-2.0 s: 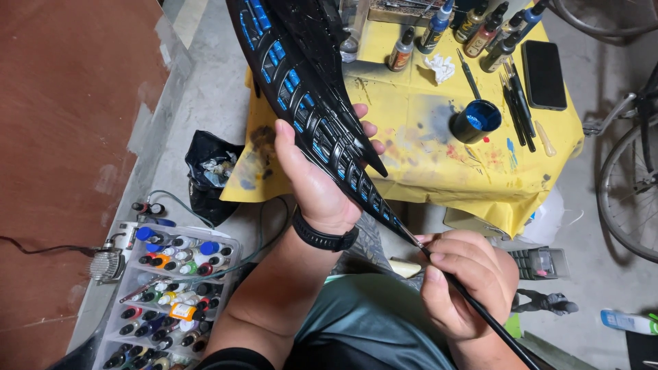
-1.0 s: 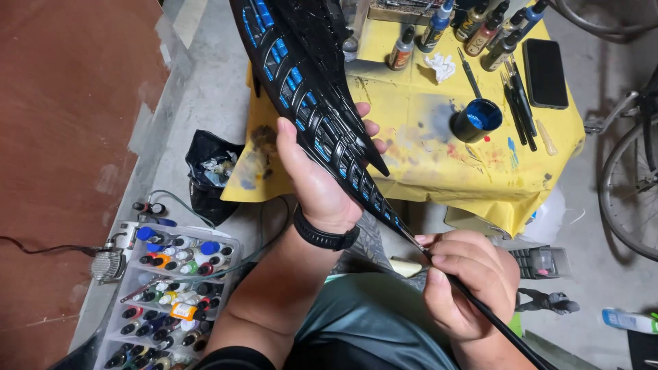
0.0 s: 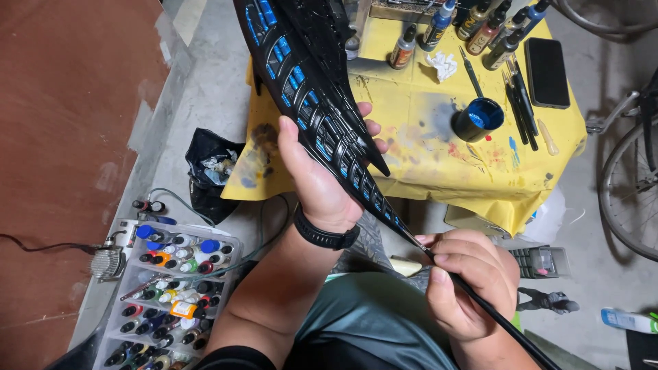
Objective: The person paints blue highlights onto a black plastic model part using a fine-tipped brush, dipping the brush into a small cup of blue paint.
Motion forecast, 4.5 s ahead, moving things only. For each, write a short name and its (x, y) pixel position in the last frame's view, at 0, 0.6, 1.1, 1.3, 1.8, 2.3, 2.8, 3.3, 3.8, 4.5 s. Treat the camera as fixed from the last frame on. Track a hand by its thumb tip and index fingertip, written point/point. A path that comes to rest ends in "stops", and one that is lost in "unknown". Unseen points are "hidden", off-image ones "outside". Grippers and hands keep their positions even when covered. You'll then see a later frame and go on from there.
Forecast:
black wing-shaped model part with blue highlights: (308, 79) (309, 79) (309, 79) (309, 80) (310, 79) (311, 78) (302, 70) (317, 56) (334, 47) (389, 52)
fine-tipped black paintbrush: (477, 298) (477, 298) (478, 298) (480, 300) (483, 301) (487, 302) (584, 222) (553, 129) (517, 110) (479, 252)
left hand: (282, 122)/(347, 101) (284, 121)/(347, 100) (284, 122)/(347, 101) (284, 122)/(347, 101) (284, 121)/(347, 100) (283, 121)/(348, 100) (268, 112)/(345, 91) (282, 102)/(357, 88) (303, 96)/(367, 86) (347, 82)/(408, 94)
right hand: (436, 266)/(441, 262) (438, 267)/(442, 263) (439, 268)/(445, 263) (440, 269)/(447, 264) (442, 269)/(448, 263) (451, 270)/(452, 267) (551, 202)/(560, 193) (526, 121)/(527, 120) (501, 110)/(500, 111) (471, 251)/(472, 242)

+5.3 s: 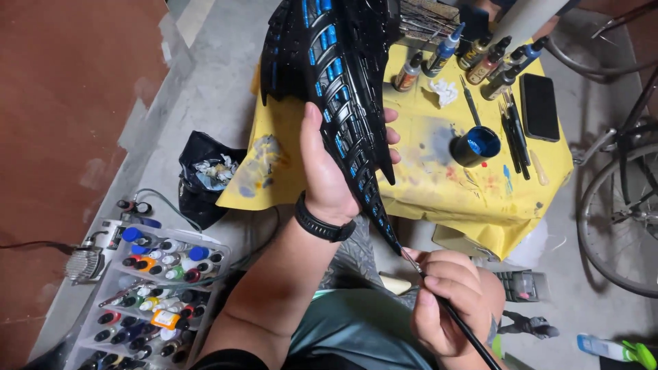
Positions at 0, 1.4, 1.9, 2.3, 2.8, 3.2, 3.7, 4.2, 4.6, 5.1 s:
right hand: (427, 292)/(430, 282) (419, 277)/(423, 266) (417, 274)/(422, 265) (420, 275)/(424, 268) (419, 273)/(423, 264) (419, 272)/(423, 266) (419, 274)/(424, 267) (419, 274)/(426, 267) stops

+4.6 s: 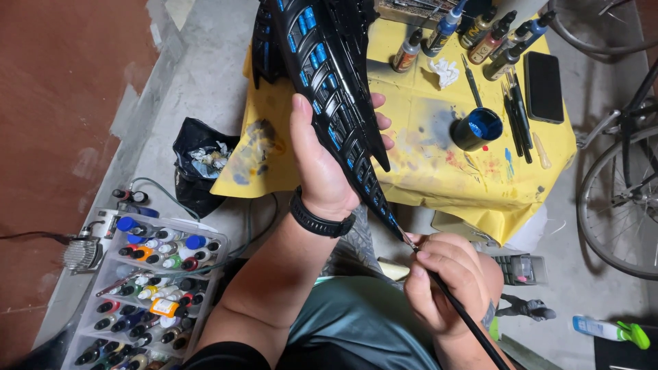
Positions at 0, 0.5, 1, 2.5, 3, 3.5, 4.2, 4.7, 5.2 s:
black wing-shaped model part with blue highlights: (330, 60) (330, 60) (331, 60) (334, 61) (336, 61) (333, 80) (319, 97) (326, 120) (333, 136)
fine-tipped black paintbrush: (452, 299) (453, 300) (455, 301) (462, 301) (461, 301) (501, 297) (464, 247) (488, 243) (485, 240)
left hand: (296, 99)/(366, 91) (296, 99)/(366, 92) (296, 99)/(366, 90) (301, 98)/(369, 93) (301, 100)/(369, 93) (299, 99)/(370, 82) (293, 127)/(356, 83) (317, 160)/(368, 108) (314, 161)/(345, 114)
right hand: (417, 263)/(423, 255) (418, 263)/(425, 260) (421, 262)/(427, 260) (422, 262)/(426, 257) (420, 263)/(423, 256) (461, 272)/(465, 264) (420, 231)/(455, 216) (453, 214)/(481, 208) (449, 212)/(479, 205)

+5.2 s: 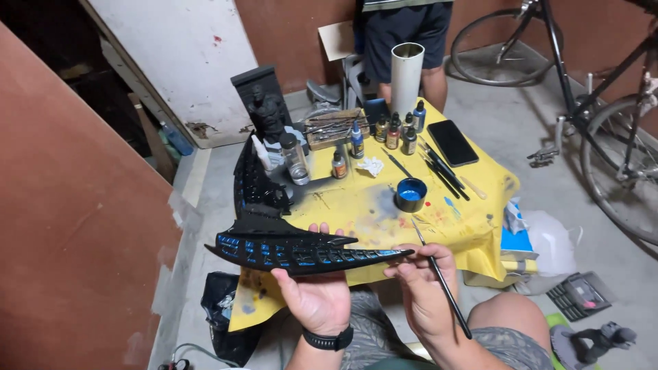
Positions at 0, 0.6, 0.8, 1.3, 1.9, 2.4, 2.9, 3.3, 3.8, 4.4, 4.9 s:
black wing-shaped model part with blue highlights: (288, 249) (286, 274) (294, 297) (332, 326) (351, 317) (361, 295) (361, 275) (357, 258) (364, 247) (368, 251) (365, 245)
fine-tipped black paintbrush: (441, 280) (457, 263) (460, 257) (458, 237) (441, 201) (407, 169) (427, 158) (468, 184) (441, 178) (443, 179) (436, 183)
left hand: (276, 272)/(295, 230) (298, 304)/(298, 246) (323, 334)/(295, 260) unknown
right hand: (402, 268)/(422, 254) (430, 237)/(436, 233) (440, 225)/(438, 229) (435, 205)/(437, 209) (411, 180)/(417, 185) (368, 155)/(375, 157) (407, 133)/(398, 139) (440, 187)/(443, 183) (423, 180)/(425, 184) (430, 179)/(436, 182) (426, 183)/(432, 188)

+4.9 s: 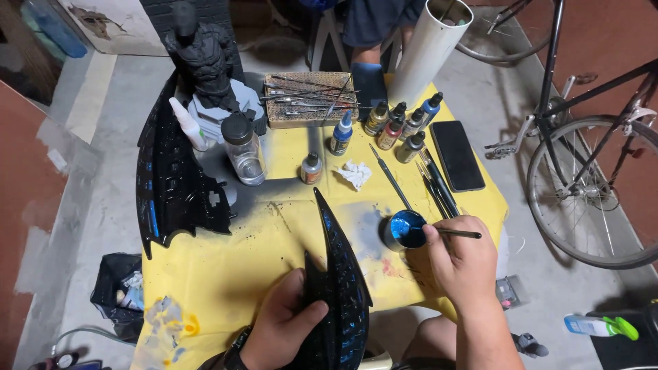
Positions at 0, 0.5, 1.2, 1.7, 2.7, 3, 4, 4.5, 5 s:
black wing-shaped model part with blue highlights: (339, 319) (353, 331) (373, 361) outside stops
fine-tipped black paintbrush: (442, 231) (504, 309) (464, 369) outside (456, 335) (455, 334) (455, 337) (459, 339) (464, 345)
left hand: (325, 300)/(326, 280) (339, 314)/(343, 292) (358, 355)/(369, 323) (364, 361)/(372, 335) (363, 338)/(375, 308) stops
right hand: (429, 228)/(433, 235) (480, 302)/(482, 290) (433, 346)/(435, 333) (422, 354)/(423, 341) (405, 286)/(405, 278) (404, 286)/(405, 278) (403, 287)/(404, 279) (405, 289)/(405, 282) (407, 295)/(409, 287)

